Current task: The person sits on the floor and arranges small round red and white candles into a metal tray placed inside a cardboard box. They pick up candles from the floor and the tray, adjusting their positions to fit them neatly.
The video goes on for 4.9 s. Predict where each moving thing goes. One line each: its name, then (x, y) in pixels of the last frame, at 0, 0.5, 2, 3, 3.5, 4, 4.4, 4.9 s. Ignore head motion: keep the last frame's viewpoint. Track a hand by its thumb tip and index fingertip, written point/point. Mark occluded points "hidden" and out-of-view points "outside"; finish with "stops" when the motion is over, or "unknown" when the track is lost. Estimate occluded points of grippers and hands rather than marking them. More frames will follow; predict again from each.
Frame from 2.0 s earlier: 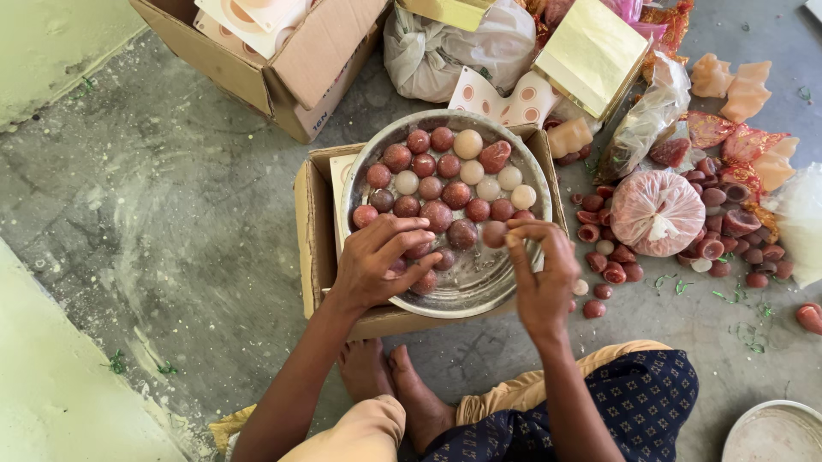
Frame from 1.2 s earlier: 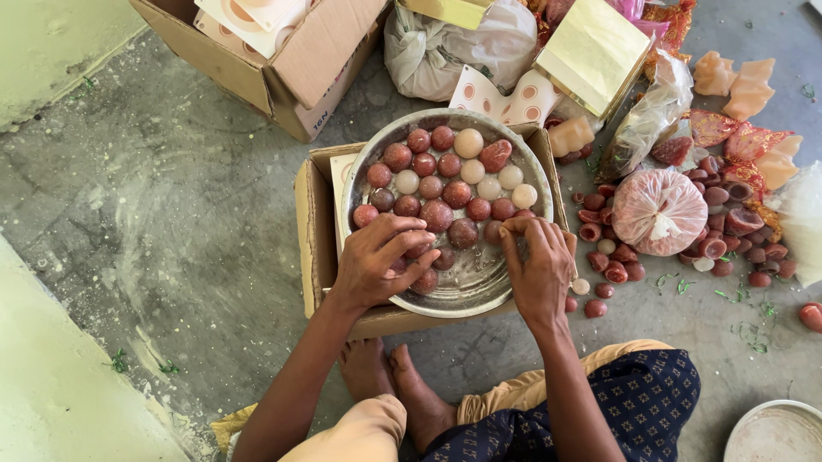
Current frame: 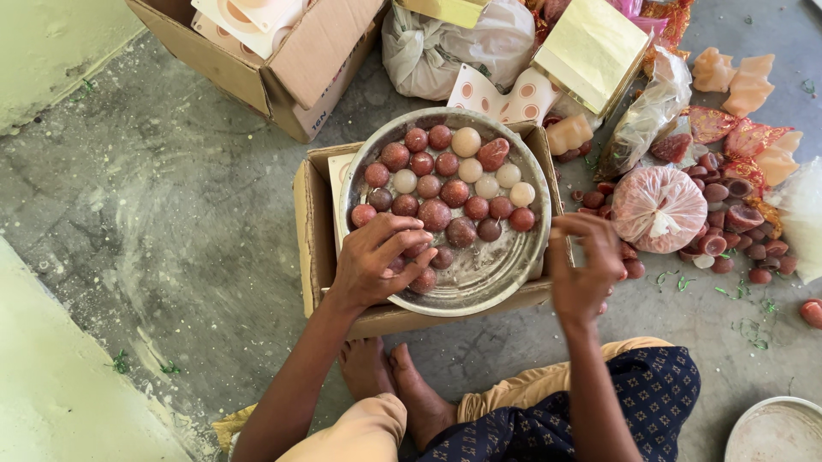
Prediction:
white round candle: hidden hidden hidden hidden (615, 238) (494, 289) (464, 311) (465, 311)
white round candle: hidden hidden hidden hidden (604, 261) (522, 301) (531, 295) (543, 286)
red strawberry-shaped candle: hidden hidden hidden hidden (605, 285) (592, 293) (578, 301) (557, 312)
left hand: (432, 251)/(425, 236) (431, 254)/(425, 242) (405, 254)/(405, 249) (407, 262)/(407, 257) (409, 264)/(409, 259) (418, 273)/(417, 267) (448, 305)/(437, 287) (448, 310)/(434, 290)
right hand: (557, 227)/(559, 223) (605, 253)/(616, 238) (569, 288)/(580, 269) (567, 245)/(572, 231) (629, 249)/(610, 230) (500, 308)/(500, 281) (470, 327)/(468, 301) (557, 265)/(537, 261)

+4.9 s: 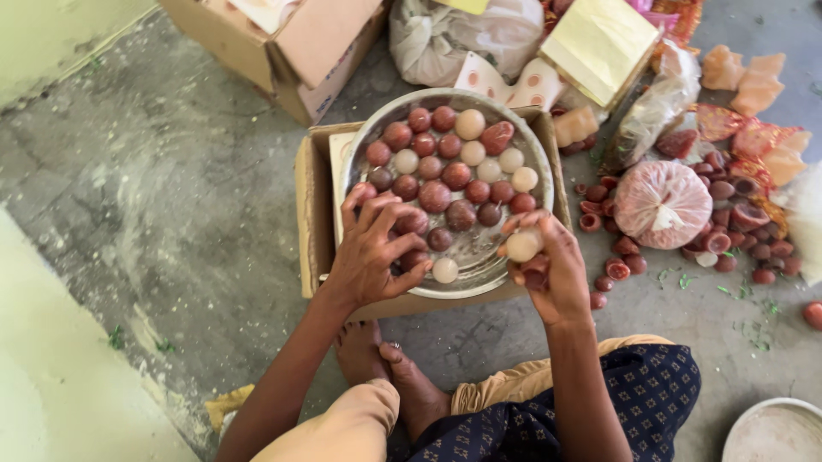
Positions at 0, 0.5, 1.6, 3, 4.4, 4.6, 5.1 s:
white round candle: (521, 246) (523, 223) (523, 228) (456, 242) stops
white round candle: hidden (529, 237) (529, 242) (478, 251) (516, 230) (490, 250) (456, 269)
red strawberry-shaped candle: (534, 272) (533, 263) (529, 268) hidden (526, 265) (518, 267) (500, 270)
left hand: (428, 268)/(415, 249) (437, 281)/(445, 251) (438, 281)/(440, 240) (432, 281)/(435, 262) stops
right hand: (536, 225)/(517, 222) (544, 227)/(526, 206) (548, 226)/(527, 215) (454, 259)/(459, 233) (528, 230)/(514, 205) (484, 256)/(482, 235) (450, 287)/(456, 259)

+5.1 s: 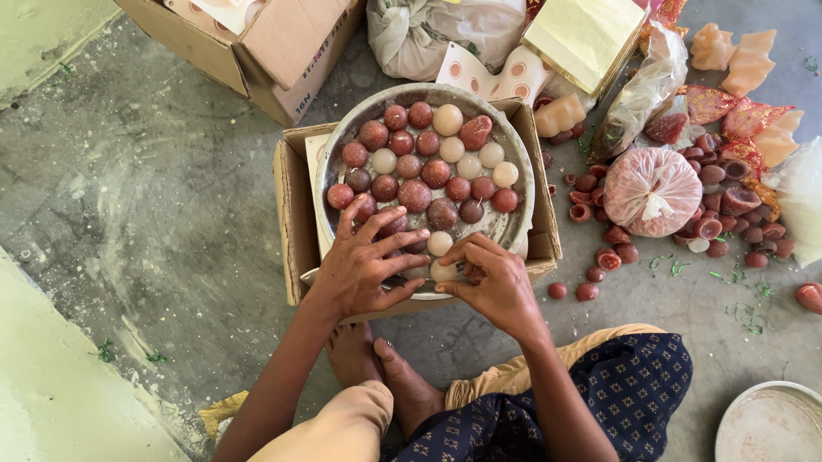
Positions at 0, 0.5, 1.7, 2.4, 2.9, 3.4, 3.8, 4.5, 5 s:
red strawberry-shaped candle: (489, 269) (472, 273) (483, 229) (465, 237) stops
left hand: (422, 283)/(425, 260) (422, 283)/(424, 261) (420, 283)/(423, 262) (418, 284)/(422, 263) (417, 284)/(420, 263) (417, 285)/(419, 261) (420, 281)/(421, 257) (426, 270)/(434, 247) (343, 235)/(332, 209)
right hand: (438, 289)/(444, 260) (453, 274)/(450, 261) (476, 245)/(497, 209) (457, 253)/(475, 219) (459, 253)/(472, 222) (457, 255)/(470, 225) (594, 214)/(595, 209) (530, 218)/(528, 193) (538, 205)/(540, 193)

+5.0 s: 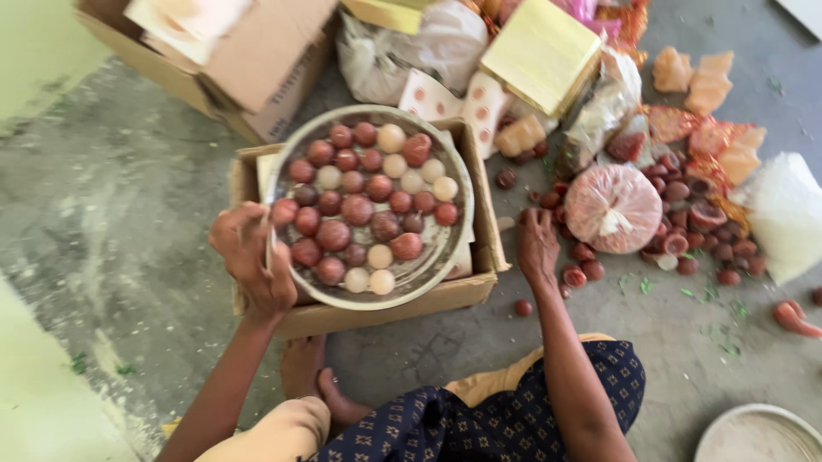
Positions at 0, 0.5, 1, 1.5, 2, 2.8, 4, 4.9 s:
large red round candle: hidden hidden hidden hidden (546, 221) (579, 208) (450, 246) (452, 241)
dark red candle with wick: hidden hidden hidden hidden hidden (576, 234) hidden (480, 224)
left hand: (285, 244)/(280, 220) (261, 205)/(230, 190) (266, 229)/(234, 203) (248, 245)/(239, 221) (278, 263)/(266, 240) (294, 262)/(280, 233) (353, 253)/(346, 224) (337, 251)/(335, 229)
right hand: (520, 226)/(522, 214) (502, 223)/(493, 219) (487, 238)/(482, 237) (551, 238)/(554, 222) (546, 221)/(548, 214) (602, 212)/(582, 200) (452, 263)/(456, 235) (490, 237)/(488, 208)

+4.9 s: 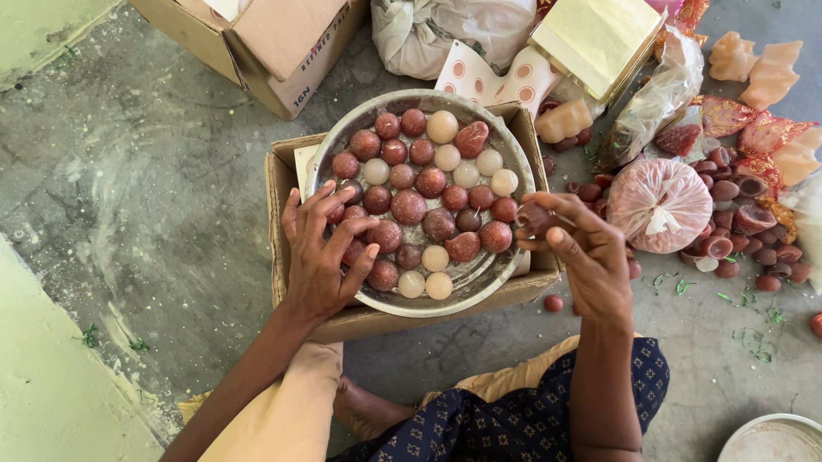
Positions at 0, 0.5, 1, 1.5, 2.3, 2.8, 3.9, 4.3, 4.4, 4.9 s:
dark red candle with wick: (533, 218) (479, 267) (466, 277) stops
right hand: (546, 233)/(542, 200) (486, 285)/(483, 254) (461, 295)/(475, 269) (469, 283)/(480, 262) (587, 259)/(592, 246) (559, 242)/(562, 219) (495, 294)/(488, 284) (575, 290)/(585, 283) (564, 303)/(577, 283) (559, 300)/(554, 279)

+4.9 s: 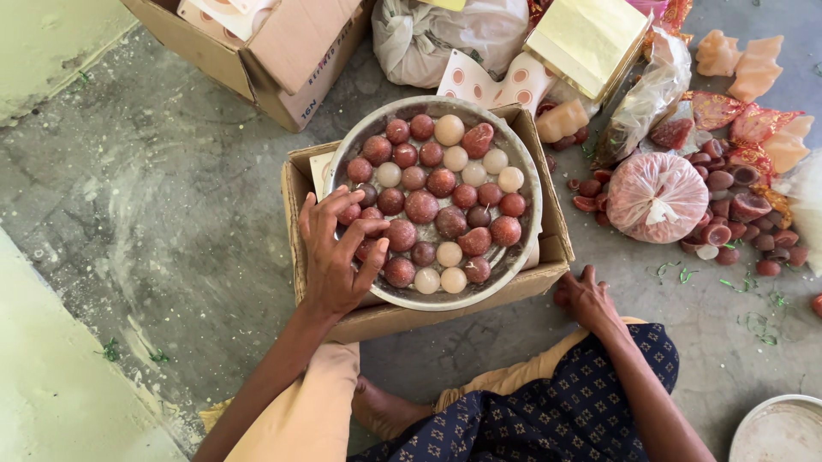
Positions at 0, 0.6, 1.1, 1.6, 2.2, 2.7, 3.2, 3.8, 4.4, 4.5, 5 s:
red dome-shaped candle: hidden hidden hidden hidden (605, 202) (457, 233) (399, 201) (333, 164) (341, 185) (342, 184) (334, 180)
handful of hollow red candles: hidden hidden hidden hidden (635, 166) (484, 211) (490, 218) (582, 186) (564, 176) stops
left hand: (384, 242)/(382, 226) (382, 248)/(380, 231) (379, 253)/(378, 236) (379, 251)/(378, 234) (377, 243)/(376, 228) (424, 285)/(445, 243) (408, 205)/(409, 184) (351, 170)/(340, 151) (355, 192)/(350, 177) (356, 194)/(347, 174) (348, 194)/(343, 178)
right hand: (564, 298)/(558, 277) (545, 301)/(551, 275) (540, 311)/(541, 291) (568, 263)/(565, 234) (633, 185)/(642, 169) (496, 219)/(484, 193) (508, 223)/(490, 195) (586, 190)/(594, 166) (569, 175)/(577, 153) stops

